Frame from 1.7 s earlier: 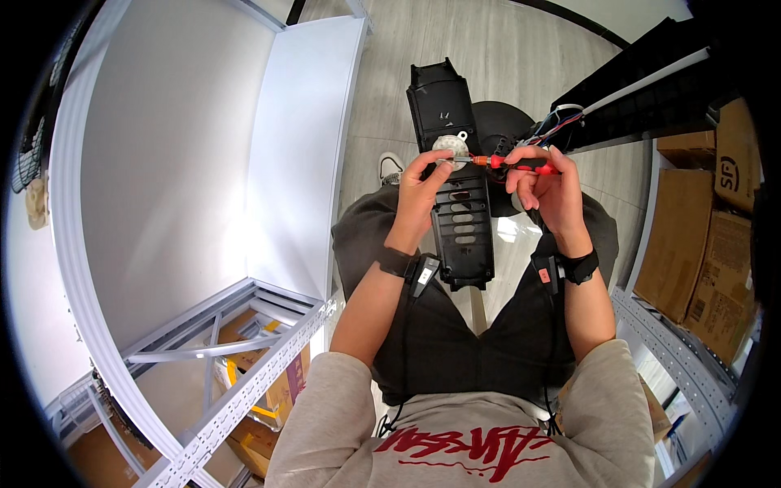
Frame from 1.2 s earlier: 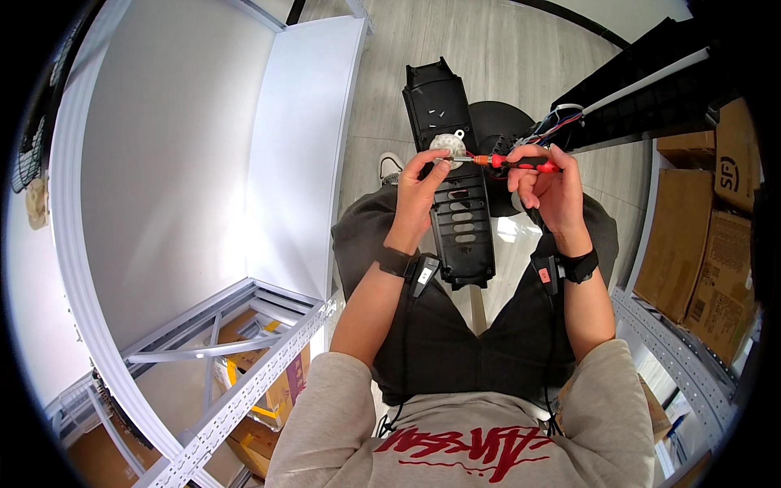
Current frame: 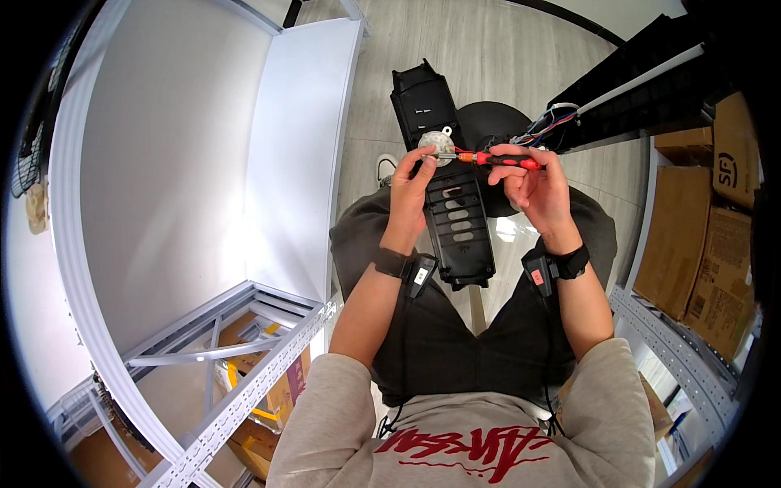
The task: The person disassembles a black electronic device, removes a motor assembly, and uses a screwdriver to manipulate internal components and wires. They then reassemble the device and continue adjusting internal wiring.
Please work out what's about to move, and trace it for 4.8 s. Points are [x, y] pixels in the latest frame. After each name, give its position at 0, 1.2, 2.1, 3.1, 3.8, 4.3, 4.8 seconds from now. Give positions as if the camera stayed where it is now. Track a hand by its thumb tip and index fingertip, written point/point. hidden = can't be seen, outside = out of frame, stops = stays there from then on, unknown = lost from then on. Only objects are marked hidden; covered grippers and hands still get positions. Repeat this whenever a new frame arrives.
red and black screwdriver: [491, 159] [485, 157] [482, 158] [502, 144] [519, 158] [517, 161] [510, 159]
small round white motor: [437, 146] [437, 147] [431, 143] [433, 145] [447, 154] stops
left hand: [430, 159]/[433, 147] [419, 151]/[435, 143] [410, 150]/[429, 144] [434, 158]/[432, 142] [451, 165]/[440, 142] [455, 170]/[444, 143] [456, 170]/[444, 143]
right hand: [534, 147]/[492, 148] [527, 148]/[485, 147] [527, 154]/[484, 148] [551, 145]/[513, 138] [529, 152]/[513, 151] [527, 154]/[513, 154] [514, 154]/[506, 154]

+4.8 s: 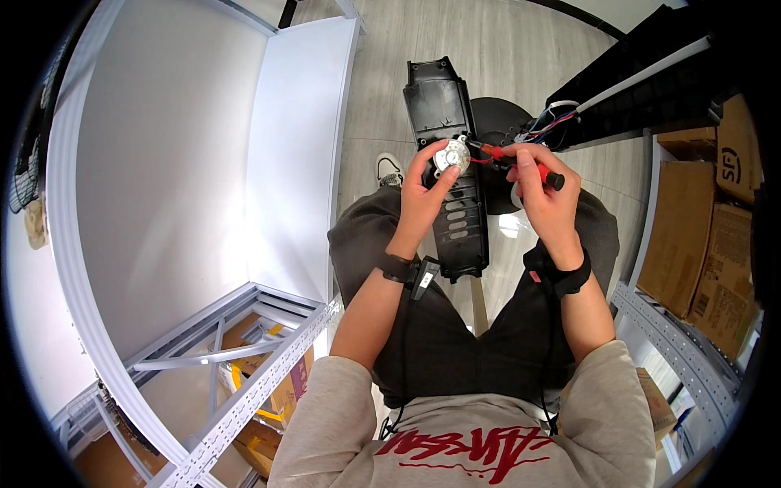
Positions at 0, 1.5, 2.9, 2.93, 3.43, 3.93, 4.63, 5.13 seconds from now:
red and black screwdriver: [512, 159] [497, 144] [482, 166] [482, 164] [483, 158] [485, 154] [494, 153] [499, 151]
right hand: [517, 154]/[509, 153] [497, 139]/[506, 105] [498, 180]/[514, 166] [502, 177]/[517, 163] [510, 168]/[513, 154] [520, 166]/[507, 146] [519, 165]/[520, 144] [527, 159]/[548, 152]

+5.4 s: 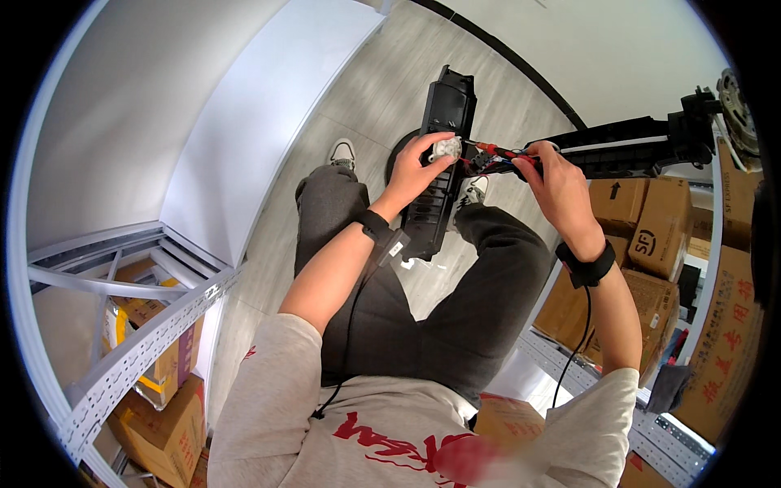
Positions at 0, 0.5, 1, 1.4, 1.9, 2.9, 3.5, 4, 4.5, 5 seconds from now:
red and black screwdriver: [503, 152] [499, 152] [501, 155] [501, 154] [486, 141] [494, 162] [491, 166] stops
right hand: [522, 160]/[537, 161] [518, 160]/[539, 168] [516, 166]/[537, 173] [516, 159]/[536, 174] [498, 150]/[520, 162] [516, 168]/[527, 184] [507, 173]/[527, 188] [505, 178]/[527, 192] stops

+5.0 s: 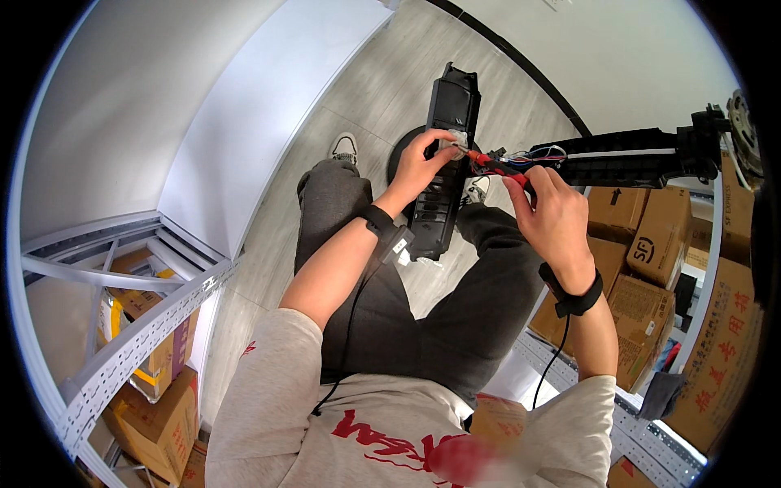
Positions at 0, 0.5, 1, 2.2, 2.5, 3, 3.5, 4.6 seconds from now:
left hand: [454, 151]/[452, 140] [444, 136]/[451, 137] [429, 126]/[454, 140] [466, 165]/[462, 156] [465, 168]/[463, 156] [462, 167]/[464, 156] stops
right hand: [510, 182]/[534, 191] [520, 180]/[543, 192] [502, 186]/[526, 197] [507, 166]/[528, 173] [515, 176]/[530, 169] [510, 178]/[526, 168] stops

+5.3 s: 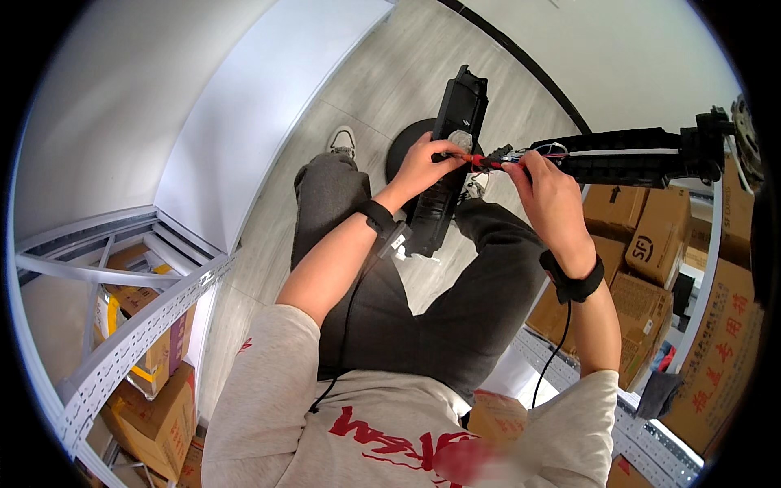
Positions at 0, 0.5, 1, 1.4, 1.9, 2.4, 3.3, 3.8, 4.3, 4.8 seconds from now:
right hand: [511, 173]/[529, 170] [510, 180]/[527, 178] [506, 177]/[525, 184] [507, 180]/[523, 172] [507, 171]/[525, 179] [499, 187]/[522, 195] [499, 181]/[518, 196] [507, 188]/[514, 165] [522, 182]/[522, 159] [507, 187]/[509, 160]

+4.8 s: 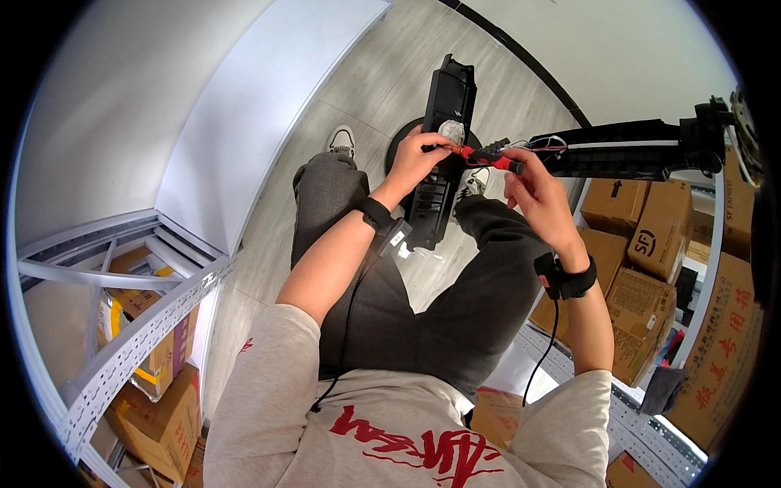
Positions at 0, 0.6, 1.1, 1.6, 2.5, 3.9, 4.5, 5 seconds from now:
red and black screwdriver: [486, 157] [521, 137] [511, 130] [499, 127] [499, 125] [494, 119] [505, 154] [496, 152]
left hand: [446, 152]/[451, 146] [443, 137]/[451, 126] [450, 144]/[456, 136] stops
right hand: [505, 182]/[507, 155] [540, 149]/[541, 141] [524, 142]/[525, 130] [510, 137]/[513, 126] [509, 136]/[512, 126] [503, 130]/[507, 119] [523, 169]/[525, 157] [512, 166]/[514, 154]

